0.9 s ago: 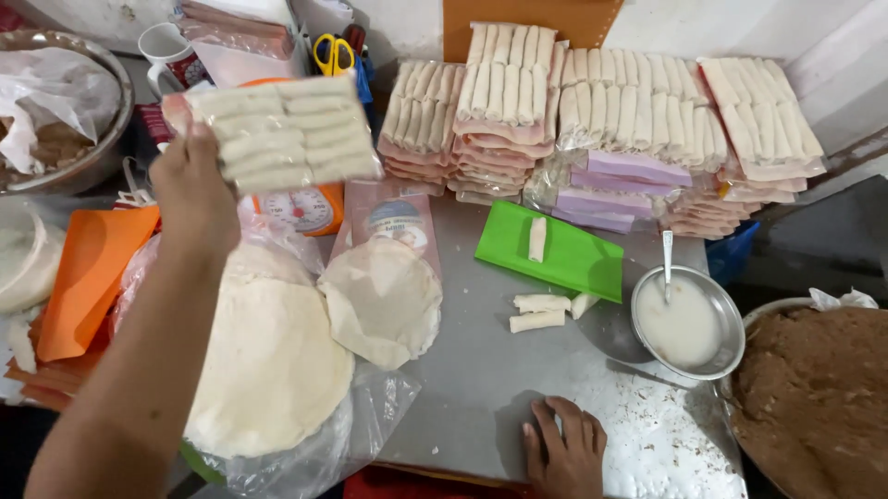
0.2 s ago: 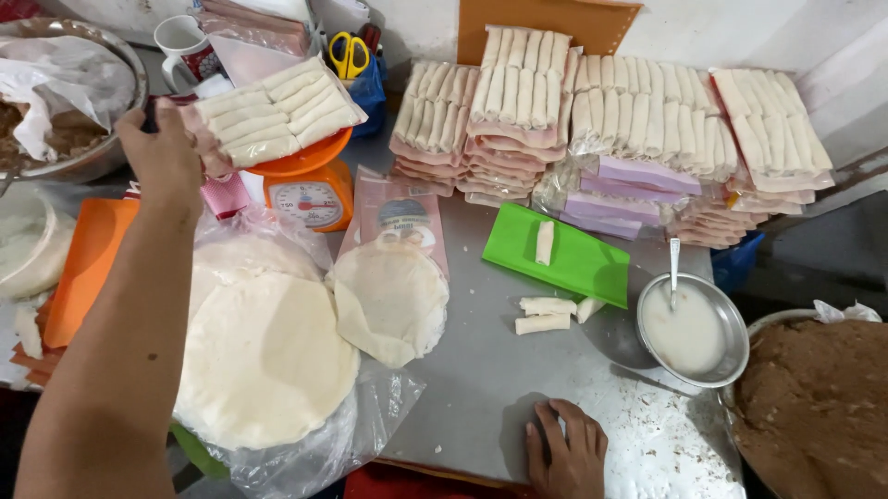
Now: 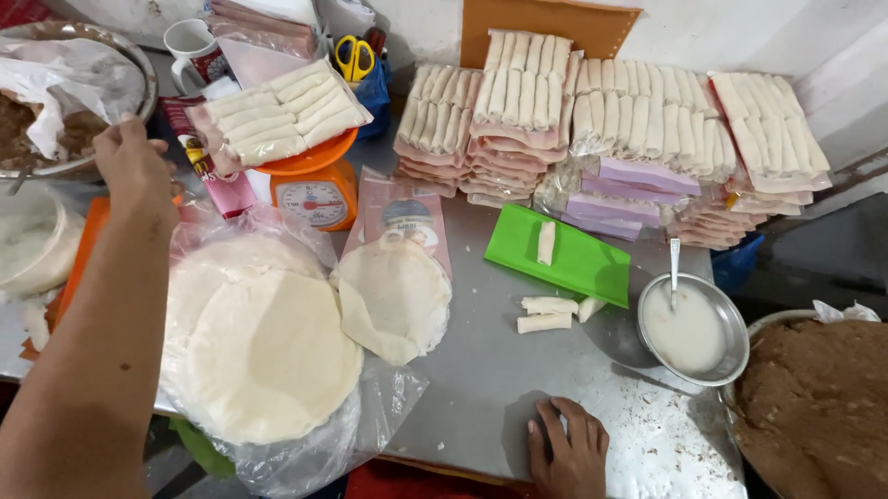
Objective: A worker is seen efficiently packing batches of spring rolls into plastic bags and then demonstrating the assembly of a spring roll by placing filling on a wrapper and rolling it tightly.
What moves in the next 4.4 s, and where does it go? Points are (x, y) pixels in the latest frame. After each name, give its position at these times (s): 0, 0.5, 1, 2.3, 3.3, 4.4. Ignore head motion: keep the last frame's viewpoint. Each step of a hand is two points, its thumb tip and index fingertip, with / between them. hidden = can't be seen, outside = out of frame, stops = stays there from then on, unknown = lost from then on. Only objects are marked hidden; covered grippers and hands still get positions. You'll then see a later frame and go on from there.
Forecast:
clear bag of spring rolls: (282, 115) (280, 114) (245, 108) (434, 106) stops
thin round spring roll wrapper: (394, 298) (394, 298) (394, 298) (476, 338) (497, 397) (490, 414)
left hand: (123, 116)/(136, 129) (188, 122)/(218, 158) (179, 69)/(188, 125) (444, 378)/(462, 368) (447, 393)/(445, 388) (444, 406)/(453, 397)
right hand: (534, 422)/(540, 405) (533, 422)/(538, 405) (532, 422)/(540, 405) (533, 431)/(554, 384) (452, 429)/(459, 430) (492, 349)/(499, 327)

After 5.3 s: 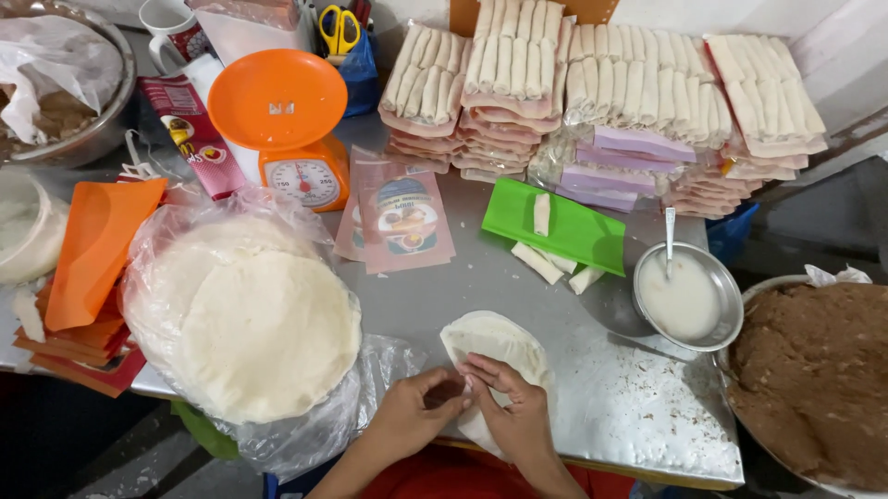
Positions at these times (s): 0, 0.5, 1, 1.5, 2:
thin round spring roll wrapper: (497, 374) (491, 374) (494, 373) (480, 367) (454, 374)
left hand: (465, 397)/(468, 392) (464, 393)/(462, 398) (450, 380)/(455, 383) (459, 363)/(461, 371) (416, 349)/(427, 327)
right hand: (466, 384)/(467, 357) (468, 380)/(468, 390) (475, 383)/(468, 379) (478, 386)/(479, 378) (492, 388)/(491, 369)

